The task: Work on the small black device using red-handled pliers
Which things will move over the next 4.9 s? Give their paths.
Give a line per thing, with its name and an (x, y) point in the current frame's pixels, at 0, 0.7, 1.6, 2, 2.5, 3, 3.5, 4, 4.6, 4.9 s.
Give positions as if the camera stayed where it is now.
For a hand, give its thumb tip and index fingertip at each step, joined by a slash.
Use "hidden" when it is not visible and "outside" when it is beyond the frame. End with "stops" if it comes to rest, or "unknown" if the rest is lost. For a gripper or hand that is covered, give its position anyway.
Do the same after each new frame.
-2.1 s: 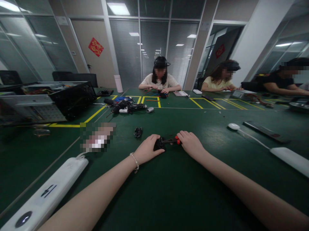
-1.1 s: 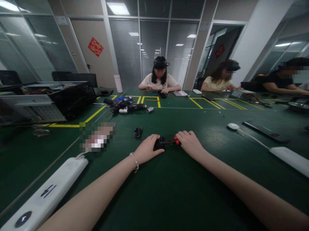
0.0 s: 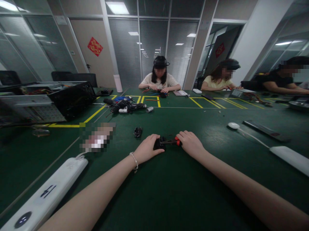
red-handled pliers: (176, 141) (176, 141) (176, 141) (175, 141) (176, 141) (176, 140) (183, 134) stops
left hand: (164, 151)/(162, 138) (164, 152)/(162, 139) (164, 153)/(161, 138) (162, 151)/(161, 138) (163, 150)/(161, 138) (163, 151)/(161, 138) (163, 151)/(161, 138) (163, 151)/(161, 138) (163, 151)/(162, 138) (161, 146)/(159, 132)
right hand: (182, 140)/(177, 138) (183, 141)/(177, 138) (183, 141)/(178, 138) (182, 142)/(178, 139) (183, 141)/(178, 139) (183, 142)/(178, 139) (189, 136)/(184, 133) stops

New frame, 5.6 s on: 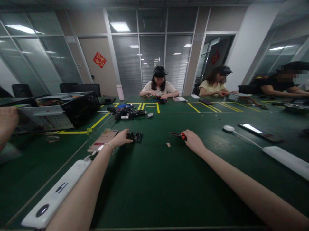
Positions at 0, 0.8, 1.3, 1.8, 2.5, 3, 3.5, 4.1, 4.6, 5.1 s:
red-handled pliers: (182, 135) (180, 133) (180, 134) (180, 134) (180, 134) (179, 132) (179, 133) (170, 141) stops
small black device: (130, 136) (136, 136) (140, 136) (141, 135) (159, 149) stops
left hand: (132, 141)/(129, 130) (138, 141)/(136, 131) (143, 143)/(141, 127) (142, 143)/(145, 131) (162, 159)/(164, 140) (162, 159)/(162, 140) (162, 155)/(161, 140) (161, 153)/(159, 138) (161, 154)/(159, 138) (162, 156)/(161, 140)
right hand: (186, 139)/(181, 134) (184, 137)/(180, 133) (184, 137)/(180, 133) (184, 137)/(179, 133) (184, 138)/(179, 133) (182, 136)/(178, 131) (182, 136)/(178, 132) (176, 142)/(169, 138) stops

